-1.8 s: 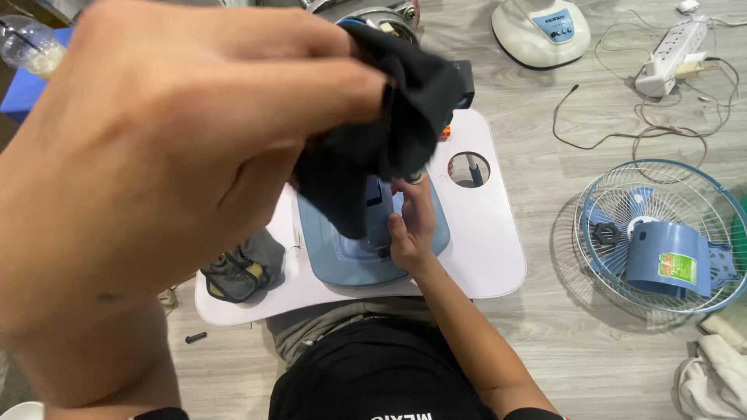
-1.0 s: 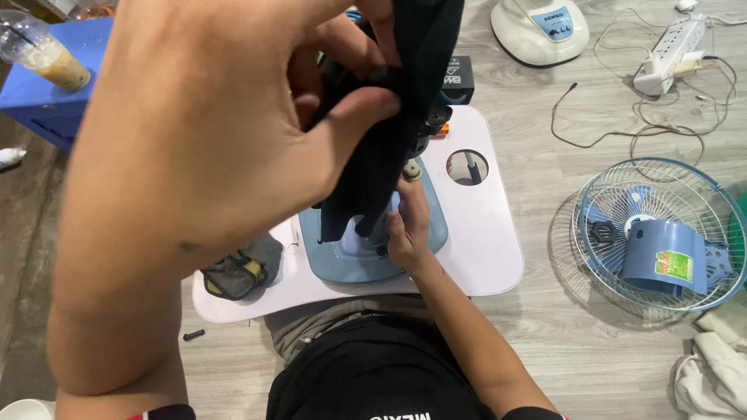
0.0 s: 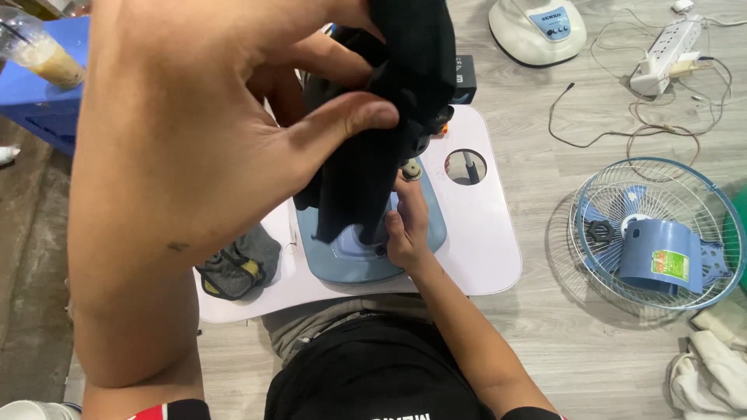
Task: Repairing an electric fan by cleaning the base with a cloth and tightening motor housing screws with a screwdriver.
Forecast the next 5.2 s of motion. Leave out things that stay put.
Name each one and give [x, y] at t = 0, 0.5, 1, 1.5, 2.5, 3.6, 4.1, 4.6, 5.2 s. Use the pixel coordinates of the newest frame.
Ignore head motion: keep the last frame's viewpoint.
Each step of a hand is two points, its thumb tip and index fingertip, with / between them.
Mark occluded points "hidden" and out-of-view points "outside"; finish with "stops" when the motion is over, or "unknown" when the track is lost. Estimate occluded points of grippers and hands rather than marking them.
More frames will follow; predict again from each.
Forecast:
black cloth: [385, 117] [188, 98] [196, 246] [330, 241] [399, 197] [380, 204] [351, 200] [422, 204] [447, 226]
blue fan body with exposed motor: [391, 198] [375, 169] [353, 172] [350, 170] [357, 172] [356, 175] [354, 165] stops
left hand: [139, 135]/[129, 109] [76, 239]/[63, 215] [177, 291]/[137, 239] [331, 264]/[321, 234] [385, 199]/[364, 152] [381, 213]/[362, 166] [380, 209]/[363, 168] [386, 201]/[362, 154] [390, 275]/[370, 205]
right hand: [391, 210]/[382, 176] [349, 235]/[364, 177] [322, 213]/[367, 158] [367, 274]/[357, 223] [388, 182]/[386, 163] [383, 197]/[364, 173] [373, 196]/[334, 177] [442, 178]/[443, 145] [466, 250]/[492, 186]

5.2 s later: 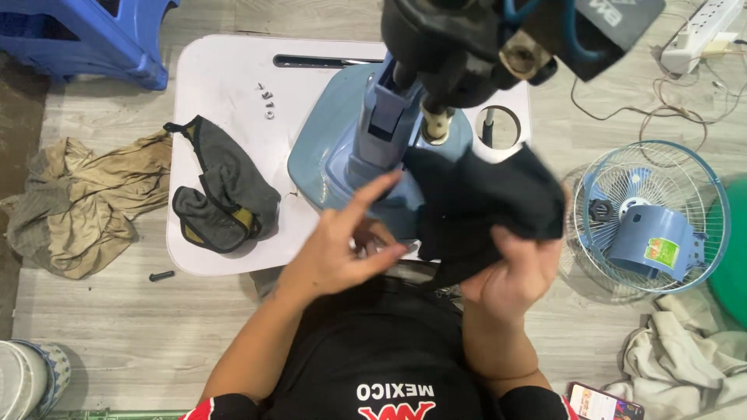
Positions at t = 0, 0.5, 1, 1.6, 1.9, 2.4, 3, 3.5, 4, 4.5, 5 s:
black cloth: [481, 208] [477, 210] [374, 177] [374, 171] [391, 155] [521, 165] [419, 180] [425, 154] [408, 173] [396, 188] [423, 168]
blue fan body with exposed motor: [388, 117] [388, 117] [389, 119] [388, 106] [392, 102] [392, 111] [380, 108] [380, 108] [378, 108] [377, 110] [379, 117]
left hand: [408, 253]/[397, 170] [345, 252]/[362, 209] [365, 198]/[362, 116] [355, 180]/[360, 125] [374, 154]/[374, 84] [422, 181]/[389, 79] [415, 142]/[397, 87] [417, 142]/[398, 91] [417, 143]/[397, 92] [417, 144]/[396, 87] [399, 170]/[398, 101]
right hand: [500, 239]/[543, 170] [557, 214]/[604, 168] [393, 203]/[409, 131] [387, 183]/[404, 118] [414, 154]/[415, 108] [540, 165]/[548, 127] [424, 162]/[423, 114] [412, 183]/[427, 139] [386, 217]/[408, 167] [371, 235]/[395, 182] [412, 207]/[421, 163]

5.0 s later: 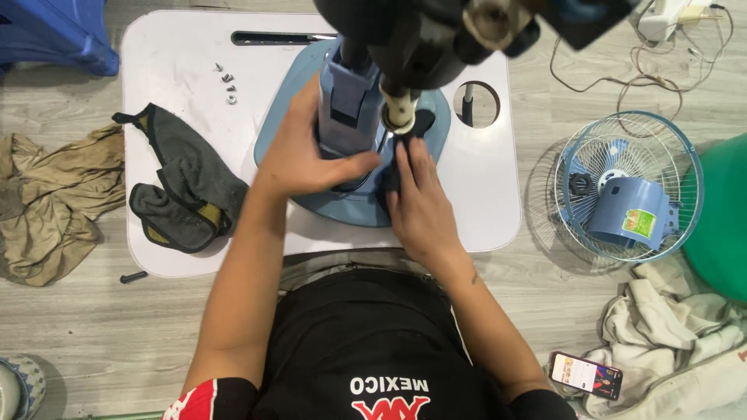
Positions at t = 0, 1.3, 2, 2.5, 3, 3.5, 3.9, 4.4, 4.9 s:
black cloth: [403, 152] [481, 186] [498, 178] [473, 176] [474, 117] [386, 134] [377, 139] [451, 138] [366, 97]
blue fan body with exposed motor: [350, 103] [416, 140] [378, 118] [378, 118] [378, 118] [374, 99] [377, 95] [387, 86] [368, 78]
left hand: [376, 160]/[370, 83] [448, 205]/[448, 162] [285, 126]/outside [243, 159]/[265, 78] [359, 141]/[356, 46] [376, 137]/outside [395, 116]/[390, 11] [444, 56]/[380, 4] [246, 111]/[240, 55]
right hand: [393, 194]/[400, 147] [516, 170]/[504, 188] [539, 185]/[525, 162] [502, 190]/[495, 148] [492, 131]/[517, 72] [355, 145]/[405, 61] [367, 160]/[413, 93] [445, 164]/[469, 142] [375, 123]/[362, 116]

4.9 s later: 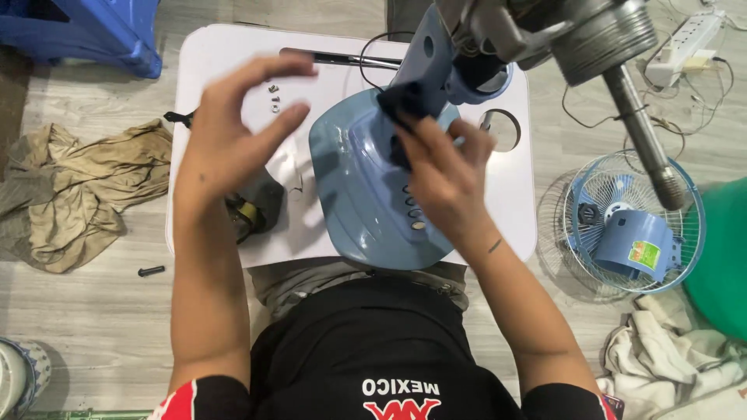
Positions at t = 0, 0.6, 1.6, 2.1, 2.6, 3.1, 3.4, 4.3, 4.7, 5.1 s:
black cloth: [404, 114] [382, 142] [378, 223] [392, 202] [413, 182] [411, 196] [404, 200] [379, 204] [474, 133] [455, 207]
left hand: [303, 114]/[308, 66] [323, 199]/[333, 184] [307, 199]/[290, 160] [312, 203]/[301, 170] [319, 205]/[311, 172] [351, 178]/[344, 137] [411, 146]/[387, 40] [427, 131]/[431, 53] [424, 128]/[424, 66] [430, 127]/[425, 54]
right hand: [409, 138]/[399, 130] [400, 163]/[387, 146] [340, 278]/[338, 220] [374, 246]/[370, 202] [397, 197]/[416, 157] [417, 178]/[427, 136] [413, 189]/[420, 147] [379, 211]/[377, 180] [500, 120]/[496, 90] [421, 251]/[435, 203]

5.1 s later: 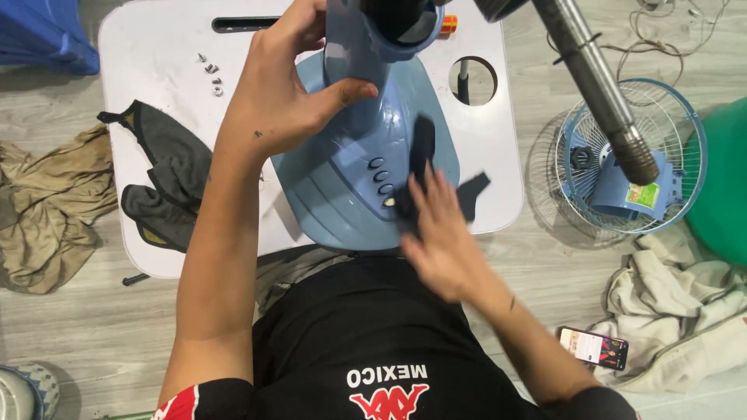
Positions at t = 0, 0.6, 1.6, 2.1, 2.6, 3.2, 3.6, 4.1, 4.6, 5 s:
black cloth: [432, 181] [430, 175] [367, 171] [441, 183] [395, 168] [387, 233] [330, 196] [100, 27] [136, 46] [136, 46]
blue fan body with exposed motor: [360, 70] [354, 72] [353, 73] [339, 76] [332, 76] [334, 75] [307, 65] stops
gray and olive-green cloth: [166, 175] [166, 175] [166, 175] [166, 175] [166, 175] [166, 175] [166, 175] [163, 182] [195, 181] [194, 175]
left hand: [384, 102]/[360, 11] [380, 104]/[358, 17] [376, 110]/[355, 31] [382, 112]/[354, 39] [379, 111]/[351, 42] [374, 102]/[336, 17] [344, 256]/[332, 209] [99, 11]/outside [153, 88]/[147, 41] [114, 181]/[158, 132]
right hand: [400, 235]/[410, 178] [379, 228]/[412, 163] [347, 207]/[339, 178] [464, 182]/[452, 146] [374, 211]/[368, 190] [394, 268]/[350, 256] [335, 226]/[304, 199] [182, 223]/[142, 184] [243, 155]/[186, 101] [272, 123]/[216, 62]

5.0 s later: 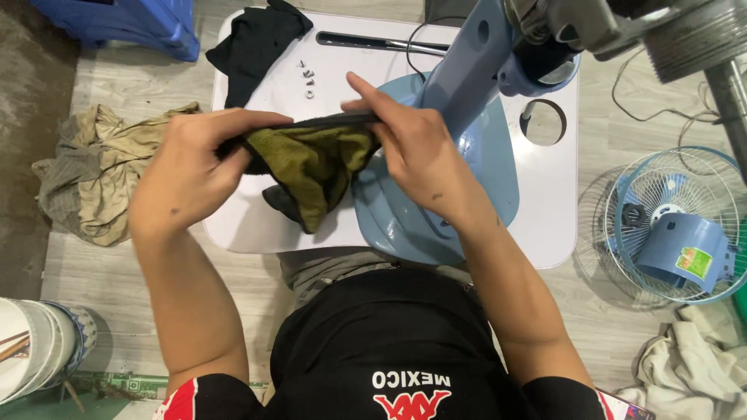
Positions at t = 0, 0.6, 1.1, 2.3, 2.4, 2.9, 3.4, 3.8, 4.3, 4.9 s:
blue fan body with exposed motor: [469, 79] [469, 79] [469, 79] [483, 86] [478, 85] [470, 85] [463, 83] [464, 83] [464, 85] [458, 96]
gray and olive-green cloth: [306, 161] [265, 148] [267, 209] [497, 191] [502, 214] [488, 172] [486, 205] [495, 210] [494, 170] [369, 216]
left hand: [236, 155]/[281, 121] [144, 144]/[159, 125] [244, 251]/[243, 167] [495, 122]/[481, 40] [492, 121]/[480, 49] [486, 124]/[476, 44] [492, 124]/[479, 39] [492, 121]/[473, 37] [489, 125]/[475, 41] [360, 245]/[365, 196]
right hand: [377, 129]/[351, 70] [390, 107]/[361, 71] [290, 271]/[273, 164] [455, 233]/[461, 205] [461, 257]/[462, 228] [445, 192]/[456, 144] [445, 229]/[471, 175] [450, 240]/[476, 187] [462, 171]/[477, 123] [392, 221]/[378, 188]

